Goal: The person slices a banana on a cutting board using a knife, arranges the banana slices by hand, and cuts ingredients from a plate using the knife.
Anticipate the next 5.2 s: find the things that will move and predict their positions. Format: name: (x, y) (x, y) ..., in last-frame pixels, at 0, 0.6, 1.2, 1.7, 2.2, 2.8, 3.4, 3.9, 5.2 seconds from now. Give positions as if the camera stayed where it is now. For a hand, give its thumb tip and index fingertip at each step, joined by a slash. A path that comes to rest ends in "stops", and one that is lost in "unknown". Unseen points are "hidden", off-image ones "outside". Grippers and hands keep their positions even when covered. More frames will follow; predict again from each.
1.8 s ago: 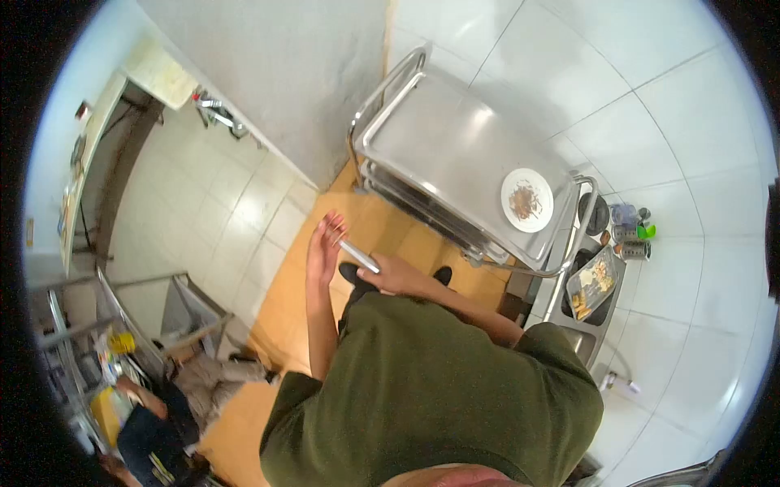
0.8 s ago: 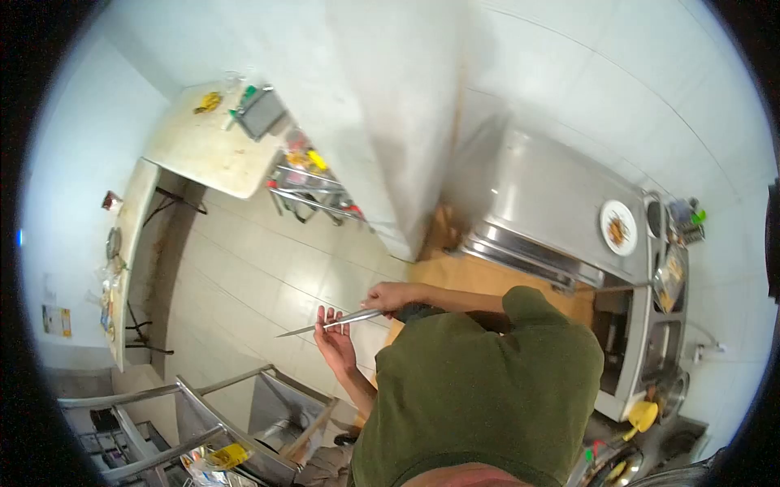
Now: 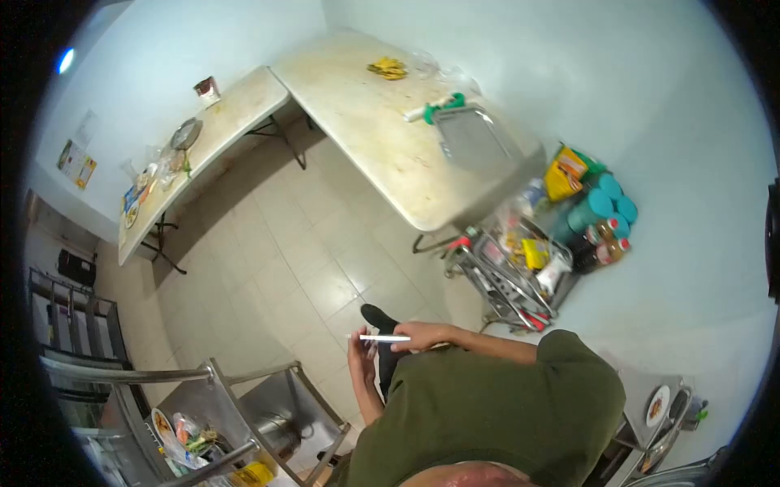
steel chef's knife: (378, 338) (331, 214) (223, 128) (198, 152) (177, 157) (154, 208) (142, 245) (130, 246) (121, 257)
left hand: (351, 334)/(361, 328) (307, 191)/(316, 193) (220, 135)/(223, 139) (211, 201)/(218, 203) (166, 140)/(170, 142) (141, 192)/(144, 191) (124, 232)/(128, 232) (116, 228)/(119, 228) (110, 240)/(114, 239)
right hand: (390, 350)/(395, 342) (338, 215)/(348, 215) (239, 108)/(244, 115) (204, 132)/(204, 137) (176, 150)/(180, 147) (150, 177)/(154, 179) (115, 151)/(113, 154) (103, 146)/(103, 150) (153, 187)/(150, 185)

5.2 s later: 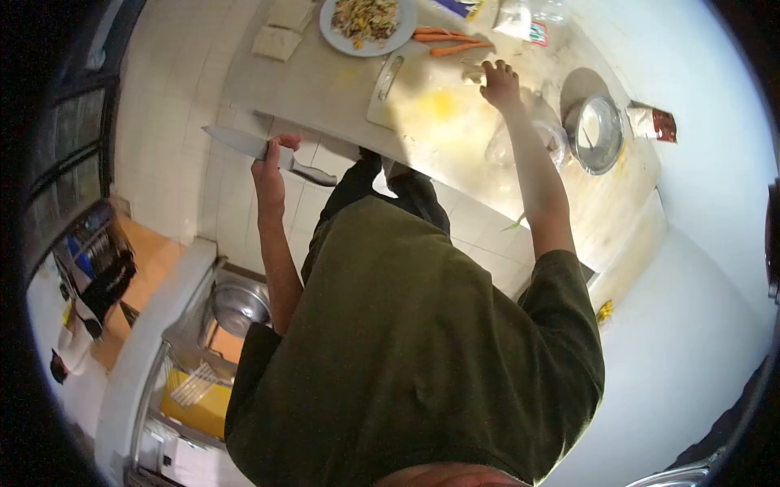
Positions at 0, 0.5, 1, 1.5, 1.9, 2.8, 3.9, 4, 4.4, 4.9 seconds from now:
steel chef's knife: (271, 152) (258, 163) (338, 116) (476, 143) (479, 122) (480, 131) stops
peeled banana: (477, 73) (468, 74) (454, 97) stops
left hand: (273, 139)/(293, 139) (261, 149)/(279, 145) (349, 107)/(365, 117) (457, 140)/(451, 148) (342, 142)/(335, 145) (492, 217)/(483, 210) (475, 241)/(463, 238) (467, 250)/(442, 257) (447, 420)/(465, 386) (447, 408)/(462, 382)
right hand: (485, 85)/(486, 65) (471, 88)/(474, 72) (425, 136)/(440, 112) (447, 180)/(451, 178) (454, 151)/(461, 150) (553, 233)/(549, 220) (520, 281)/(522, 268) (539, 277)/(535, 284) (490, 393)/(470, 368) (498, 390)/(472, 369)

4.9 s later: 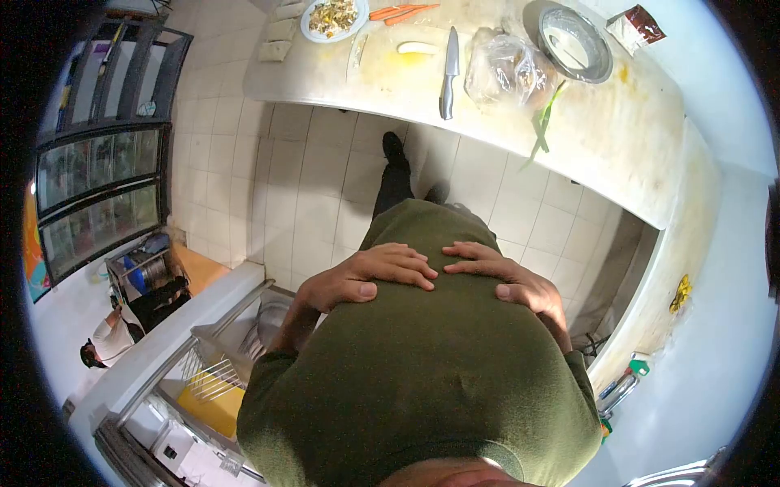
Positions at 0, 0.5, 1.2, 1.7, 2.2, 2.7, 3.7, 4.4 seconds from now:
left hand: (374, 294)/(429, 285) (382, 70)/(357, 60) (300, 24)/(308, 20) unknown
right hand: (498, 301)/(451, 269) (488, 48)/(491, 49) (440, 101)/(463, 95) (428, 114)/(452, 118) (430, 96)/(453, 99) (430, 97)/(454, 100) (408, 59)/(431, 57) (405, 28)/(381, 6)

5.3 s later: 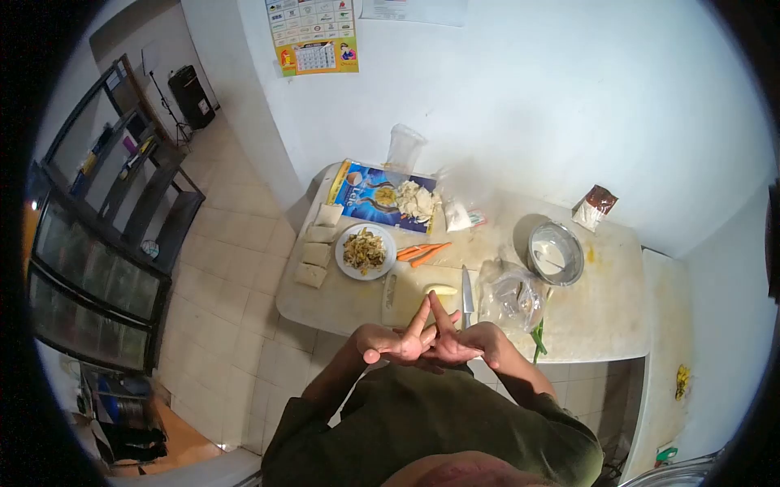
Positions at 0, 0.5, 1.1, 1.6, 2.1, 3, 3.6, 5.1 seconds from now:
left hand: (356, 352)/(435, 297) (394, 311)/(470, 282) (397, 302)/(470, 280) (399, 303)/(468, 280) (402, 307)/(469, 282) (413, 310)/(464, 285) (445, 330)/(450, 313) (390, 343)/(378, 334)
right hand: (485, 364)/(414, 339) (513, 359)/(448, 319) (505, 356)/(451, 310) (507, 346)/(457, 289) (512, 343)/(464, 283) (488, 344)/(457, 297) (428, 331)/(423, 320) (454, 336)/(477, 323)

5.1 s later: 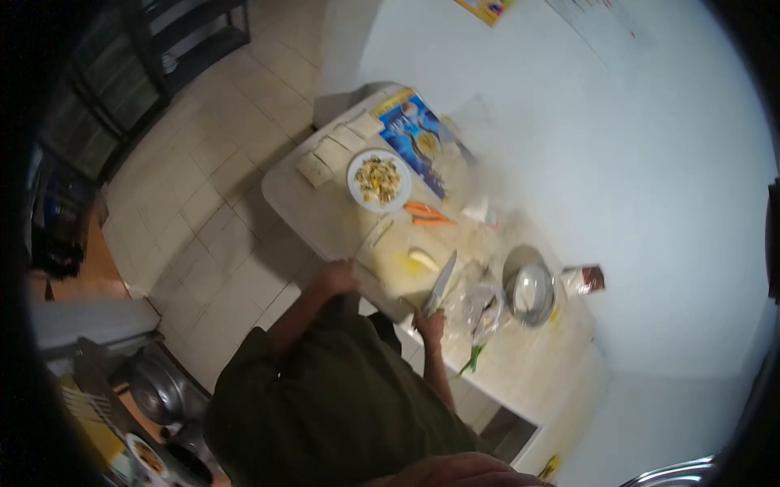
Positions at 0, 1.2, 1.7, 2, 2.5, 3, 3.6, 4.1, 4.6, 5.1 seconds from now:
steel chef's knife: (439, 289) (431, 355) (442, 316) (454, 303) (461, 284) (462, 263) (437, 284) (456, 262) (431, 283) (439, 263)
left hand: (357, 283)/(350, 268) (316, 380)/(305, 354) (311, 331)/(298, 311) (364, 296)/(357, 278) (425, 260)/(431, 256) (426, 259)/(432, 255) (425, 259)/(430, 254) stops
right hand: (413, 309)/(438, 310) (408, 339)/(405, 346) (407, 314)/(409, 320) (406, 315)/(395, 328) (402, 328)/(396, 339) (407, 309)/(404, 319) (388, 329)/(385, 339) (408, 306)/(403, 317) (387, 326)/(382, 337) (403, 304)/(399, 315)

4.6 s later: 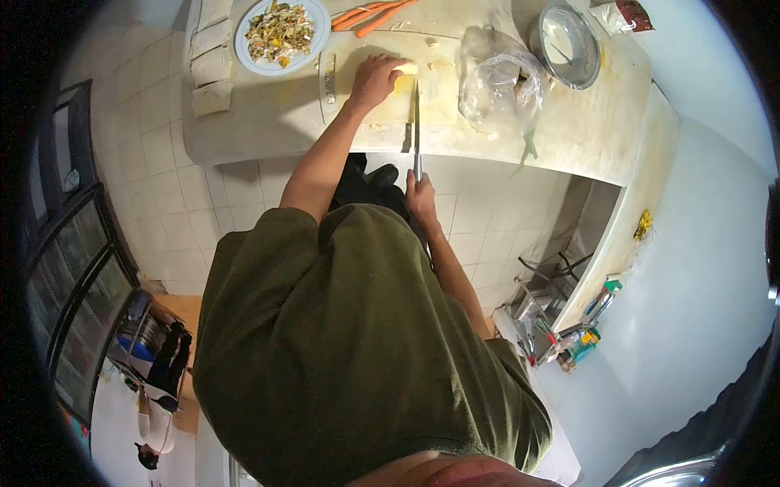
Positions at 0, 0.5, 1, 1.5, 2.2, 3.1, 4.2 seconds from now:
steel chef's knife: (417, 134) (416, 105) (413, 136) (414, 109) (409, 134) (410, 130) (412, 122)
right hand: (410, 171)/(414, 181) (411, 143)/(415, 154) (407, 174)/(411, 184) (409, 148)/(414, 158) (403, 170)/(407, 179) (405, 165)/(408, 177) (407, 159)/(410, 166)

